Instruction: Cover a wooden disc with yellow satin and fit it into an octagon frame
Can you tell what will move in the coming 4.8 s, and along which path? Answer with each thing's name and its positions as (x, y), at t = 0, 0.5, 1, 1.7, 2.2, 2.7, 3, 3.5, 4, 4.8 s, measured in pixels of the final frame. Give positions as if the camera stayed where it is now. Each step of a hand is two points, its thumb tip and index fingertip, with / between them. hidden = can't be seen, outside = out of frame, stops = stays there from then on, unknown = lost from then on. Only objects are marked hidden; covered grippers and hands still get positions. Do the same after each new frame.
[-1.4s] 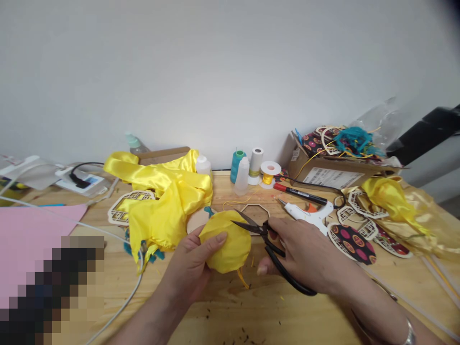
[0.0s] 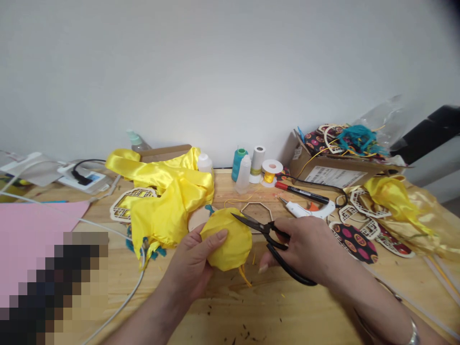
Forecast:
yellow satin-covered disc: (226, 240) (230, 241) (233, 246) (235, 248) (236, 249) (237, 251) (238, 253) (238, 254) (240, 257) (241, 260)
black scissors: (272, 240) (282, 237) (278, 241) (281, 240) (281, 237) (281, 240) stops
left hand: (230, 230)/(231, 217) (233, 234)/(235, 224) (238, 239)/(239, 227) (239, 241)/(242, 230) (240, 242)/(243, 233) (240, 243)/(243, 233) (242, 246)/(245, 236) (242, 247)/(245, 236) (244, 250)/(247, 237) (246, 253)/(249, 239)
right hand: (260, 248)/(287, 247) (273, 253)/(290, 241) (266, 255)/(289, 246) (270, 248)/(293, 245) (274, 247)/(295, 239) (272, 252)/(293, 241) (271, 246)/(291, 242) (275, 248)/(295, 239) (273, 252)/(291, 239) (276, 249)/(295, 242)

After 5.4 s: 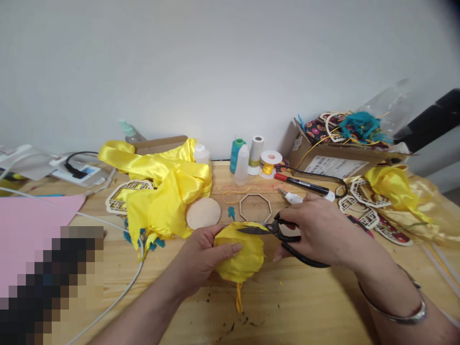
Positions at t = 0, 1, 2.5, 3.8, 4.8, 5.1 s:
yellow satin-covered disc: (239, 253) (241, 257) (240, 257) (248, 274) (239, 279) (239, 251)
black scissors: (280, 234) (278, 236) (284, 214) (268, 233) (266, 229) (275, 215)
left hand: (246, 246)/(250, 234) (248, 253)/(253, 239) (244, 248)/(248, 239) (256, 270)/(260, 257) (251, 270)/(256, 253) (230, 222)/(243, 227)
right hand: (273, 243)/(292, 234) (276, 245)/(289, 237) (259, 236)/(271, 228) (251, 250)/(260, 243) (250, 262)/(261, 245) (250, 236)/(263, 227)

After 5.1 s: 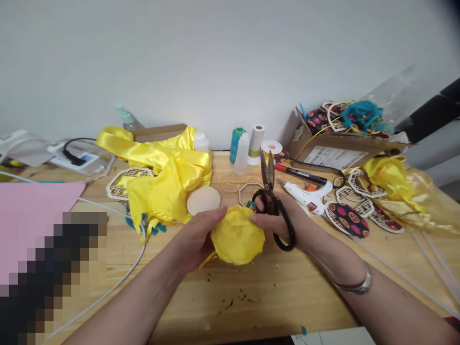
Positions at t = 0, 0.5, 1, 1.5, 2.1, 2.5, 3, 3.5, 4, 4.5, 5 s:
yellow satin-covered disc: (238, 235) (233, 227) (232, 228) (232, 232) (232, 245) (233, 247) (239, 228) (237, 226) (234, 226) (229, 222) (233, 225)
black scissors: (273, 201) (271, 202) (271, 204) (271, 207) (263, 229) (264, 221) (273, 198) (272, 198) (270, 200) (297, 177) (257, 203)
left hand: (229, 207)/(242, 213) (241, 223)/(241, 210) (240, 222)/(239, 210) (239, 223)/(239, 213) (244, 226)/(240, 222) (241, 219)/(238, 225) (237, 215)/(242, 214) (243, 227)/(245, 212) (241, 224)/(241, 211) (236, 219)/(233, 206) (241, 222)/(238, 208)
right hand: (248, 220)/(261, 213) (246, 218)/(260, 210) (245, 218)/(259, 212) (245, 223)/(260, 216) (246, 235)/(256, 233) (246, 237)/(256, 230) (249, 216)/(262, 210) (249, 216)/(261, 209) (246, 218)/(259, 209) (272, 183)/(284, 193) (244, 208)/(266, 201)

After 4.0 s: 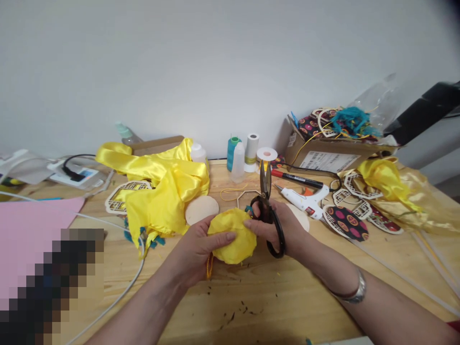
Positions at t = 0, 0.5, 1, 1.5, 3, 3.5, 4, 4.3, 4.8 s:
yellow satin-covered disc: (232, 236) (227, 232) (232, 235) (234, 234) (227, 229) stops
black scissors: (267, 208) (291, 184) (255, 211) (263, 208) (263, 222) (264, 220) (262, 219) stops
left hand: (239, 233)/(239, 219) (234, 229)/(232, 215) (240, 231)/(236, 217) (241, 233)/(235, 219) (234, 226)/(230, 211) (234, 225)/(229, 210) (233, 225)/(228, 207) (232, 224)/(229, 210) (231, 224)/(227, 206)
right hand: (244, 227)/(257, 217) (267, 191)/(280, 200) (242, 217)/(264, 209) (247, 215)/(267, 214) (249, 233)/(267, 215) (251, 225)/(268, 215) stops

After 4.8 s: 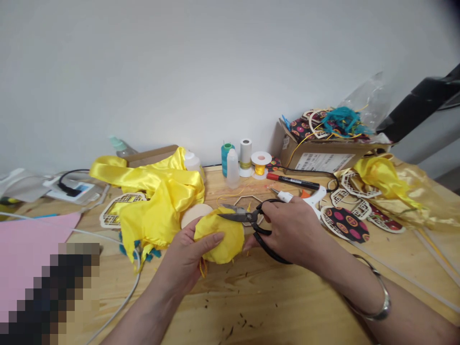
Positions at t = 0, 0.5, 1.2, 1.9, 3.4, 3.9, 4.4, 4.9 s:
yellow satin-covered disc: (220, 236) (220, 235) (220, 236) (219, 239) (222, 239) (230, 251) stops
black scissors: (257, 224) (258, 225) (264, 224) (265, 228) (265, 217) (270, 215) (272, 210) (271, 209)
left hand: (226, 233)/(222, 214) (226, 232)/(223, 213) (226, 235)/(223, 218) (226, 235)/(224, 218) (227, 237)/(225, 220) (238, 249)/(236, 233) stops
right hand: (247, 230)/(267, 222) (246, 232)/(270, 226) (256, 230)/(277, 228) (254, 241)/(273, 228) (251, 227)/(270, 222) (248, 229)/(255, 224) (255, 224)/(257, 220) (254, 220)/(256, 217)

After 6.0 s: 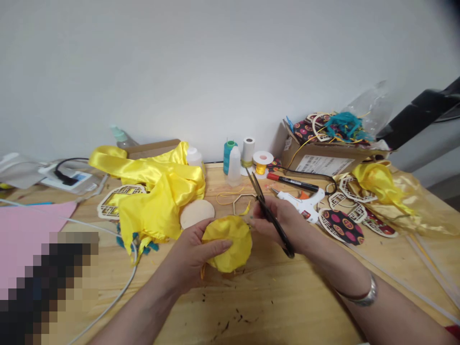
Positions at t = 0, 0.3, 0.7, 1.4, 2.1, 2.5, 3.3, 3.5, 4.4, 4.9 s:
yellow satin-covered disc: (227, 243) (221, 236) (221, 236) (224, 240) (225, 241) (224, 240) (225, 239) (226, 242) (242, 280) (241, 285)
black scissors: (269, 212) (274, 217) (274, 225) (265, 228) (262, 228) (263, 228) (273, 210) (273, 204) (260, 239) (260, 240)
left hand: (235, 242)/(233, 225) (229, 233)/(226, 218) (229, 234)/(226, 218) (232, 237)/(230, 222) (232, 237)/(230, 223) (232, 238)/(230, 223) (232, 237)/(230, 223) (234, 239)/(232, 224) (246, 279)/(253, 249) (243, 290)/(252, 247)
right hand: (250, 224)/(256, 219) (263, 227)/(282, 223) (263, 238)/(287, 232) (254, 237)/(277, 230) (251, 237)/(275, 234) (250, 236)/(275, 234) (257, 215)/(280, 217) (258, 210)/(276, 209) (246, 268)/(256, 249) (246, 268)/(253, 252)

